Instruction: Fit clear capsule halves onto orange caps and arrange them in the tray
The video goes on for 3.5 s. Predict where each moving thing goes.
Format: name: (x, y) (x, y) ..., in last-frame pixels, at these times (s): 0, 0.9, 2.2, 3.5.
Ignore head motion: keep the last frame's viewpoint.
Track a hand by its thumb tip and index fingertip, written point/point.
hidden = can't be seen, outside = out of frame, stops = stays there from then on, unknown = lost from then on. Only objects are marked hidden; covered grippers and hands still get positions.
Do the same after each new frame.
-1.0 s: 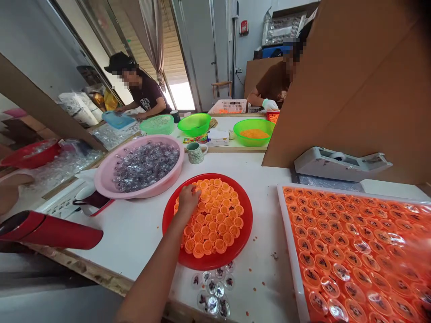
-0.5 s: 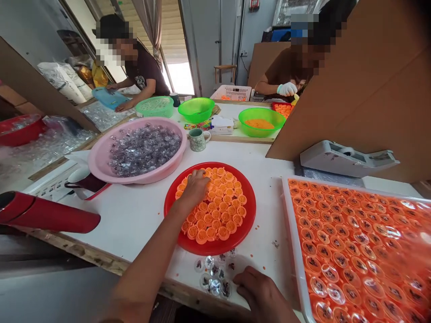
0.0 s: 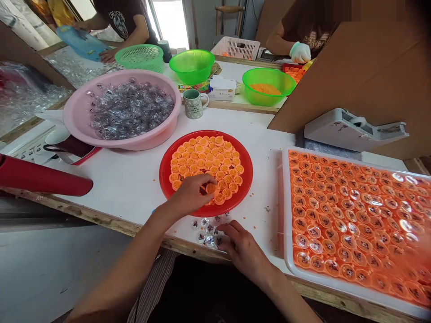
orange plastic cap: (211, 188) (236, 220) (253, 225) (256, 231)
clear capsule half: hidden (245, 227) (254, 229) (257, 227)
left hand: (213, 192)/(218, 189) (241, 226)/(241, 219) (255, 227)/(257, 222) (259, 236)/(258, 227)
right hand: (226, 243)/(216, 234) (246, 231)/(247, 229) (262, 235)/(261, 236) (264, 237)/(267, 222)

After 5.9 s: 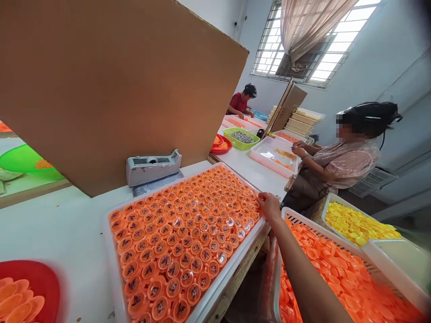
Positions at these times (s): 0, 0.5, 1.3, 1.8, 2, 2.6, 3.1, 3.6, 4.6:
right hand: (256, 192)/(259, 194) (224, 231)/(228, 219) outside unknown

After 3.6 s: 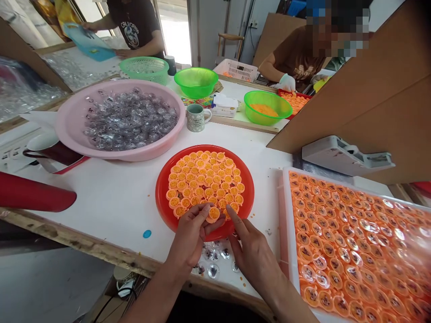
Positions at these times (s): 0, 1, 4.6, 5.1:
orange plastic cap: (213, 214) (245, 231) hidden hidden
left hand: (214, 204)/(214, 204) (246, 224)/(248, 220) unknown
right hand: (236, 236)/(226, 206) (250, 240)/(246, 227) unknown

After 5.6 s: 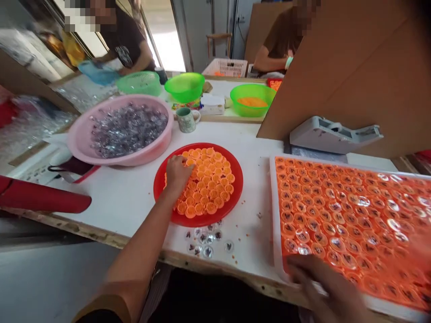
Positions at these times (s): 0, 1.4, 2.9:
orange plastic cap: hidden (235, 222) (243, 232)
left hand: (194, 167)/(189, 164) (234, 221)/(237, 214) (243, 235)/(244, 227)
right hand: (269, 271)/(264, 266) (240, 230)/(241, 234) (250, 238)/(246, 230)

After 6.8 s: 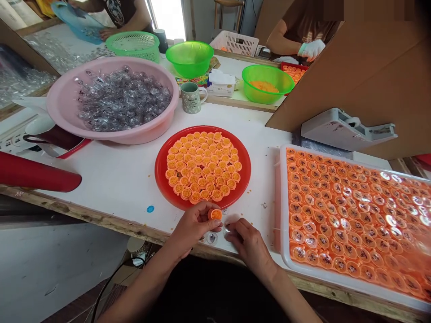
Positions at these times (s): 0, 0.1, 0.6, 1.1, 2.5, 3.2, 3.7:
orange plastic cap: (215, 214) (217, 215) (228, 219) (232, 220) (242, 234) (245, 237) (247, 236)
left hand: (224, 220)/(221, 211) (225, 223)/(223, 211) (235, 230)/(233, 217) (242, 228)/(237, 219) (244, 233)/(260, 239) (246, 236)/(260, 240) (245, 236)/(258, 244)
right hand: (231, 235)/(227, 233) (230, 237)/(228, 239) (246, 229)/(245, 222) (252, 227)/(251, 220) (246, 234)/(245, 233) (247, 235)/(249, 236) (248, 234)/(250, 234)

